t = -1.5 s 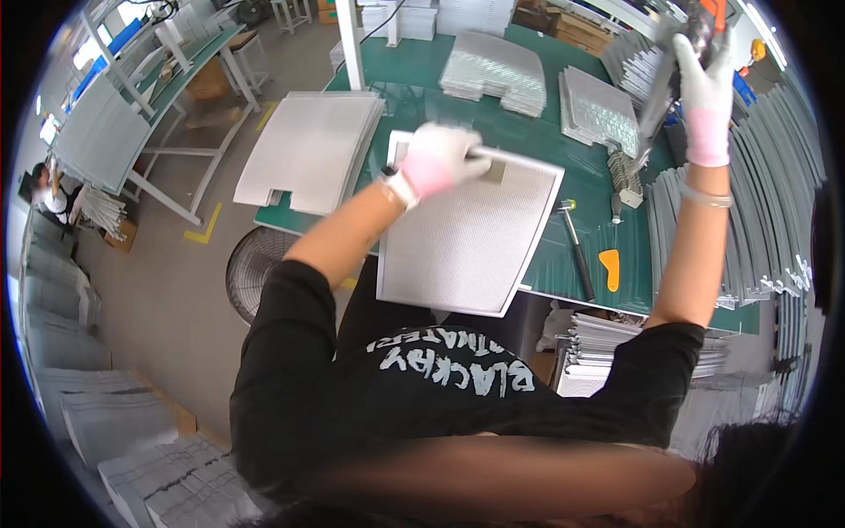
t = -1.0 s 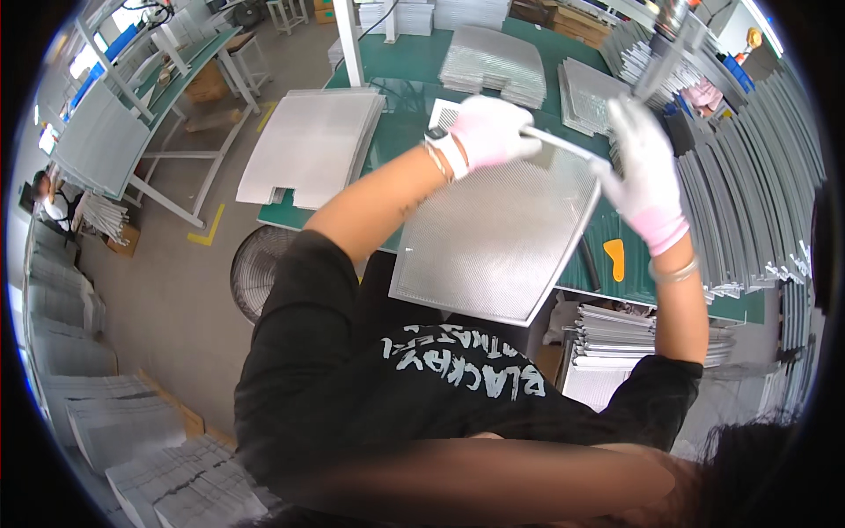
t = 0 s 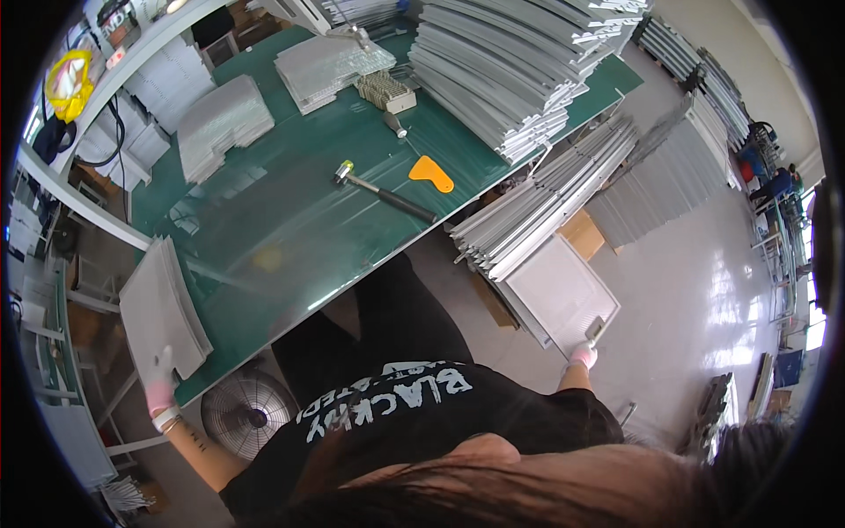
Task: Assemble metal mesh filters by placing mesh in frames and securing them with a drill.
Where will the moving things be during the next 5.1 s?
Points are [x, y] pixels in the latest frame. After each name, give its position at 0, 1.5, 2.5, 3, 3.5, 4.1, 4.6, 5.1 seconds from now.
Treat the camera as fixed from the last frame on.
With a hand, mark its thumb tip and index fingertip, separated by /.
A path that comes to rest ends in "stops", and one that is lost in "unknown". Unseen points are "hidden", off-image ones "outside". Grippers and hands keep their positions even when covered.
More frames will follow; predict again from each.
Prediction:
fine notched mesh sheet: [161, 314] hidden [262, 248] [262, 248] [262, 248] [262, 248] hidden hidden
notched metal mesh sheet: [222, 121] [228, 118] [229, 115] [215, 112] [198, 112] [188, 112] [247, 242] [255, 248]
left hand: [168, 351]/[159, 350] [219, 146]/[191, 149] [207, 145]/[194, 151] [183, 140]/[181, 146] [187, 160]/[179, 163] [180, 191]/[170, 189] [250, 308]/[227, 306] [256, 313]/[231, 309]

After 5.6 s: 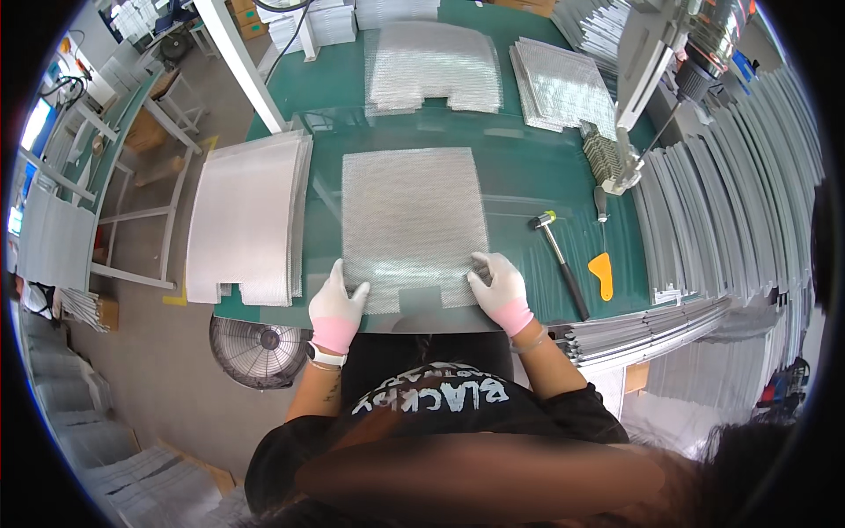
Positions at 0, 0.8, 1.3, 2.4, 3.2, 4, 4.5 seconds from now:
notched metal mesh sheet: [565, 87] [571, 82] [446, 107] [425, 222] [442, 251] [431, 269] [430, 268]
left hand: [367, 286]/[340, 262] [376, 277]/[363, 237] [445, 257]/[443, 221] [391, 271]/[363, 238] [403, 315]/[401, 289] [414, 341]/[426, 341] [411, 340]/[424, 339]
right hand: [473, 274]/[477, 254] [545, 106]/[569, 102] [466, 261]/[487, 213] [488, 263]/[500, 233] [619, 194]/[621, 191] [454, 348]/[446, 342] [454, 346]/[447, 342]

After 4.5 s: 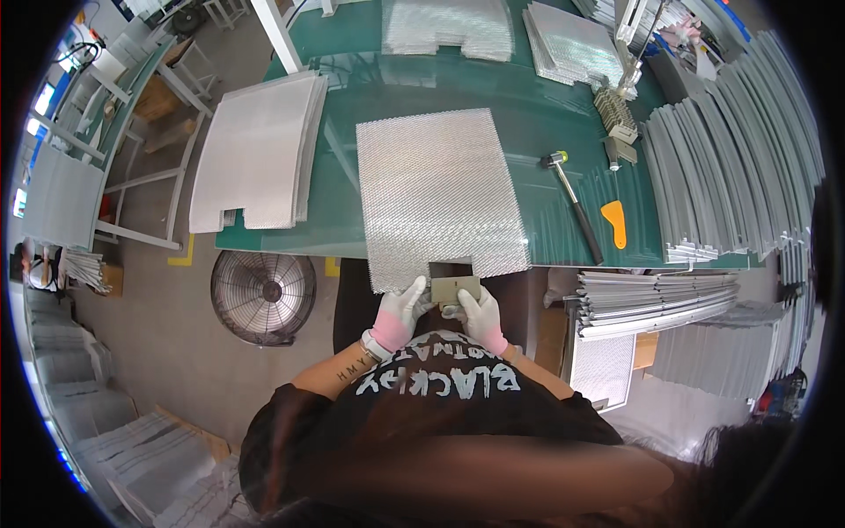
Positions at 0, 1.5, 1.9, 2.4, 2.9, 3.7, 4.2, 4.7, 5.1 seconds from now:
notched metal mesh sheet: [440, 198] [440, 191] [451, 214] [442, 227] [442, 222] [459, 186] [464, 169] stops
small grey-green latch handle: [456, 290] [442, 286] [485, 291] [484, 303] [477, 295] [470, 256] [465, 231] stops
aluminium frame strip: hidden hidden hidden hidden hidden hidden hidden [473, 269] [529, 388]
left hand: [418, 280]/[431, 281] [445, 268]/[456, 247] [481, 271]/[495, 233] [478, 287]/[491, 247] [475, 277]/[488, 244] [480, 234]/[495, 212] [462, 324]/[470, 319] [251, 238]/[300, 245] [376, 278]/[388, 295]
right hand: [462, 289]/[454, 286] [452, 283]/[431, 295] [497, 284]/[482, 283] [491, 286]/[484, 284] [481, 274]/[474, 274] [501, 295]/[500, 285] [532, 299]/[529, 295] [545, 270]/[528, 276] [711, 272]/[694, 271]

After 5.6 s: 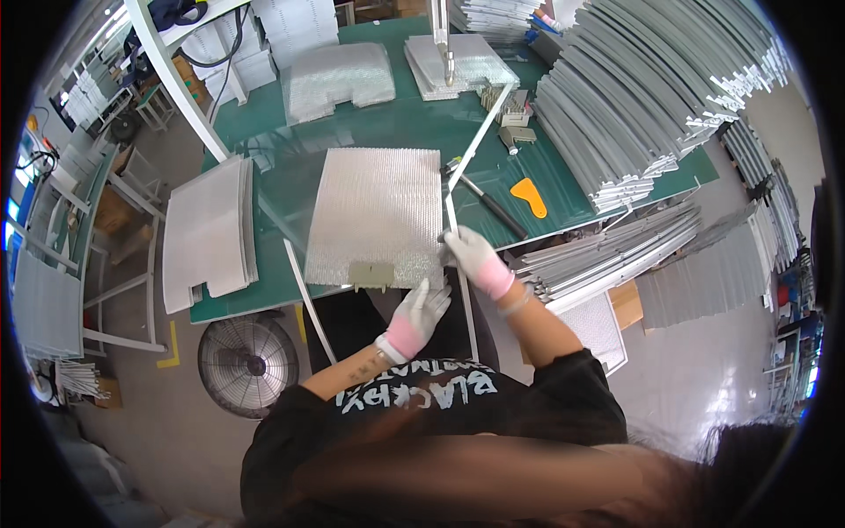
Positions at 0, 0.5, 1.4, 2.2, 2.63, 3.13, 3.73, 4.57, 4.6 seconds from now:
notched metal mesh sheet: [378, 218] [358, 171] [366, 178] [312, 124] [334, 7] [355, 169] [360, 185] [375, 304] [385, 310]
small grey-green latch handle: [371, 275] [360, 217] [376, 228] [339, 259] [336, 146] [358, 238] [351, 243] [332, 228] [340, 232]
aluminium frame strip: [473, 346] [465, 340] [476, 344] [372, 349] [352, 255] [361, 251] [352, 248] [343, 225] [351, 228]
left hand: [422, 285]/[435, 281] [411, 203]/[418, 201] [305, 235]/[316, 219] [229, 295]/[228, 265] [248, 168]/[241, 161] [294, 236]/[284, 205] [268, 199]/[261, 176] [283, 318]/[324, 305] [304, 321]/[347, 308]
right hand: [445, 237]/[438, 237] [439, 237]/[436, 214] [432, 213]/[437, 214] [444, 212]/[430, 190] [427, 124]/[450, 144] [428, 197]/[430, 168] [426, 161]/[426, 148] [495, 260]/[479, 247] [508, 290]/[486, 270]

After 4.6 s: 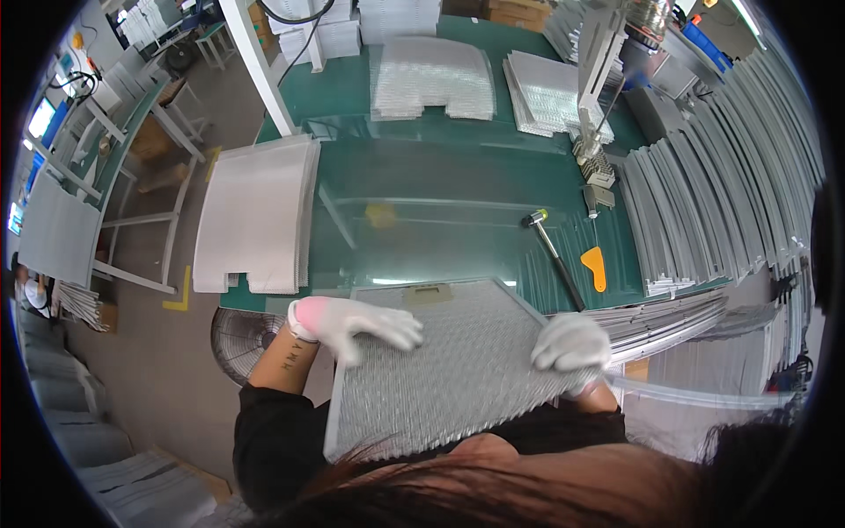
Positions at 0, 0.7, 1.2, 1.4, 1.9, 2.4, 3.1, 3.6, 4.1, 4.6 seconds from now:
notched metal mesh sheet: [446, 367] [445, 262] [441, 294] [442, 355] [442, 359] [416, 204] [421, 223] [439, 363] [430, 308] [418, 234]
small grey-green latch handle: [428, 293] [422, 289] [418, 287] [416, 286] [419, 287] [417, 278] [416, 282] [420, 289] [413, 282] [413, 282]
aluminium frame strip: [436, 282] [585, 220] [436, 270] [417, 277] [423, 278] [414, 284] [413, 288] [419, 281] [412, 281] [413, 286]
left hand: [361, 361]/[406, 353] [320, 314]/[326, 268] [326, 337]/[331, 329] [357, 386]/[382, 374] [364, 311]/[373, 294] [309, 179]/[303, 174] [304, 208]/[303, 193] [371, 326]/[378, 307] [349, 372]/[348, 356] [308, 235]/[303, 227]
right hand: [573, 394]/[559, 367] [561, 213]/[547, 216] [563, 273]/[547, 268] [565, 364]/[554, 336] [562, 368]/[560, 340] [449, 263]/[513, 219] [549, 167]/[551, 163] [571, 381]/[566, 349] [577, 282]/[568, 269] [537, 183]/[603, 143]

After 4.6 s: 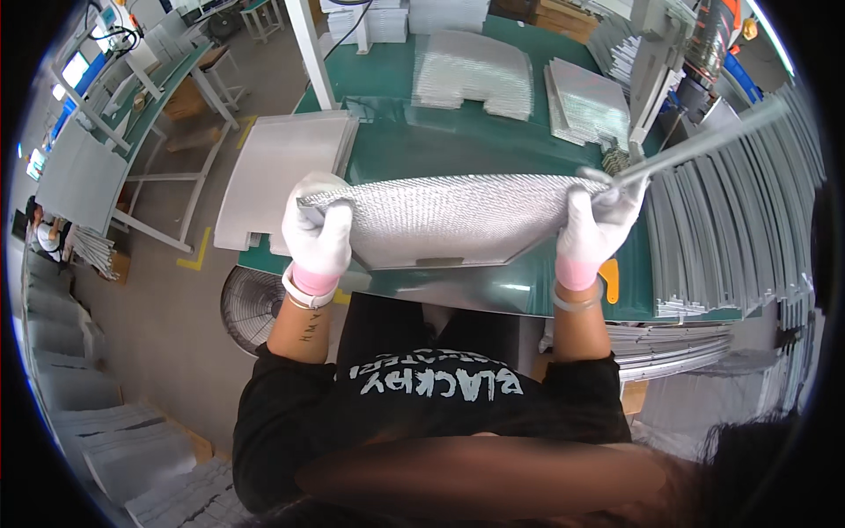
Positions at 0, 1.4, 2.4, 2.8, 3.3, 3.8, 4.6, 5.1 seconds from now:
notched metal mesh sheet: [452, 218] [433, 235] [433, 229] [432, 233] [456, 196] [442, 188] [448, 171] [442, 172]
small grey-green latch handle: [440, 263] [423, 291] [425, 287] [426, 282] [434, 266] [411, 222] [376, 155] [371, 159]
aluminium frame strip: [440, 267] [424, 299] [426, 295] [426, 290] [433, 274] [354, 149] [361, 144] [355, 148]
black-handled mallet: [575, 266] [575, 266] [575, 266] [575, 266] [569, 257] [637, 276] [635, 246] [589, 256]
left hand: [344, 203]/[340, 194] [370, 174]/[312, 148] [339, 168]/[320, 144] [346, 174]/[338, 151] [353, 131]/[346, 96] [562, 229]/[596, 207] [572, 207]/[585, 153] [577, 207]/[579, 172]
right hand: [568, 188]/[634, 159] [492, 205]/[436, 171] [424, 180]/[405, 148] [409, 188]/[414, 152] [570, 274]/[580, 261] [630, 308]/[638, 282] [626, 293]/[640, 242] [586, 294]/[595, 255]

